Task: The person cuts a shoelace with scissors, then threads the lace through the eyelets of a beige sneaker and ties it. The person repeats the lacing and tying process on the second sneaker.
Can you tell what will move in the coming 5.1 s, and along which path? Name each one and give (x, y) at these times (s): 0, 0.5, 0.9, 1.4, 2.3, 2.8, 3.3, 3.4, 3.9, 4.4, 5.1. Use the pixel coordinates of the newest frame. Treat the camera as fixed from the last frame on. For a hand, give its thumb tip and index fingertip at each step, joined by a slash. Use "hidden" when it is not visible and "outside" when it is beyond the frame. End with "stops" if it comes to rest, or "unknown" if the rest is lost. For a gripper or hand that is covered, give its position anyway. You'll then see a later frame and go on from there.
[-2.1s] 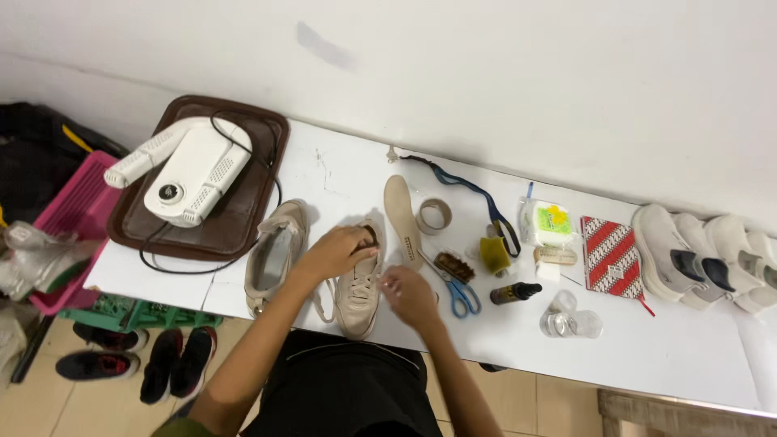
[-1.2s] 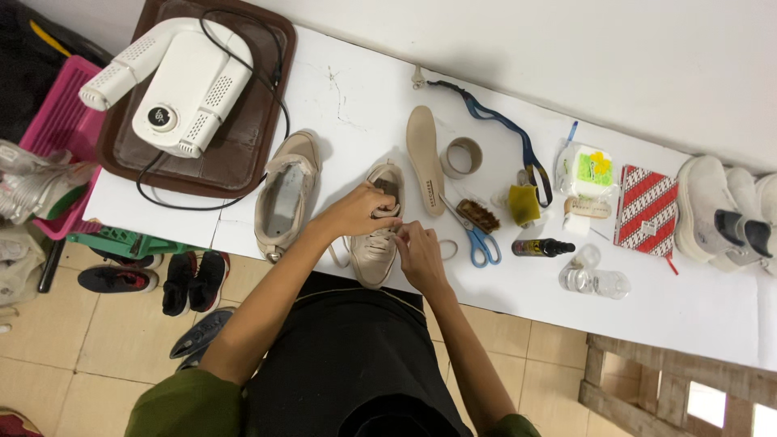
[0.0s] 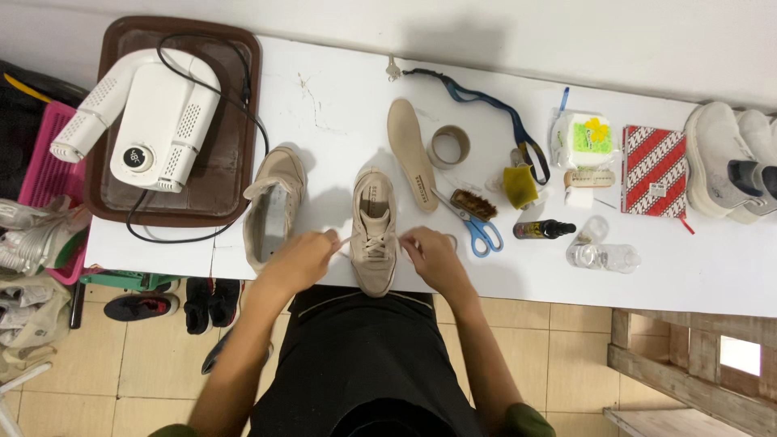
beige shoelace: (374, 244) (376, 253) (386, 263) (411, 267) (417, 248) (375, 250) (366, 240) (365, 240) (363, 243) (354, 242) (370, 241)
left hand: (328, 251)/(330, 256) (285, 306)/(327, 309) (375, 206)/(364, 185) (387, 192)/(386, 185) (397, 186)/(386, 176) (366, 274)/(356, 245) (365, 239)/(355, 222) (364, 237)/(355, 223) (352, 230)/(354, 223) (306, 284)/(312, 275) (352, 226)/(355, 226)
right hand: (398, 245)/(402, 243) (399, 239)/(405, 244) (456, 220)/(442, 222) (446, 183)/(467, 165) (443, 170)/(451, 169) (418, 229)/(418, 223) (368, 224)/(376, 226) (368, 226)/(375, 227) (363, 226)/(369, 227) (393, 247)/(397, 228) (387, 239)/(392, 232)

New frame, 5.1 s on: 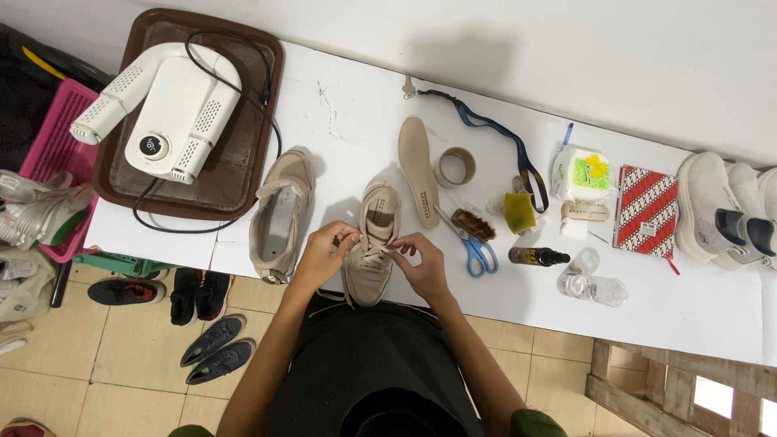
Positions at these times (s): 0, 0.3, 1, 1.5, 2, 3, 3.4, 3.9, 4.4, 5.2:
beige shoelace: (373, 250) (373, 250) (371, 250) (371, 248) (370, 242) (388, 281) (377, 262) (386, 255) (388, 244) (416, 242)
left hand: (356, 234)/(359, 234) (358, 237)/(360, 235) (358, 240)/(358, 235) (360, 237)/(359, 241) (354, 247)/(351, 227) (363, 275)/(371, 272) (365, 292)/(375, 280) (384, 249)/(384, 252) (379, 235)/(377, 241) (380, 253)/(377, 249)
right hand: (389, 251)/(394, 244) (383, 252)/(388, 249) (384, 235)/(396, 249) (375, 227)/(391, 235) (377, 232)/(390, 241) (412, 316)/(417, 316) (370, 293)/(366, 288) (408, 247)/(403, 242) (415, 227)/(402, 229) (494, 253)/(498, 261)

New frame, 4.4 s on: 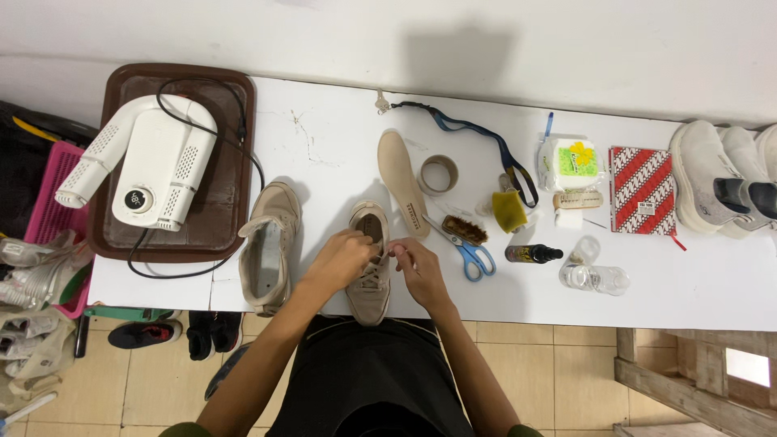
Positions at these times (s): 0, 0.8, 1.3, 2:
beige shoelace: (376, 265) (400, 262) (367, 269) (366, 271)
left hand: (367, 255)/(366, 262) (368, 275)/(364, 272) (346, 267)/(344, 254) (330, 267)/(338, 265)
right hand: (398, 245)/(387, 248) (478, 263)/(483, 270) (384, 263)/(388, 264) (397, 267)/(397, 269)

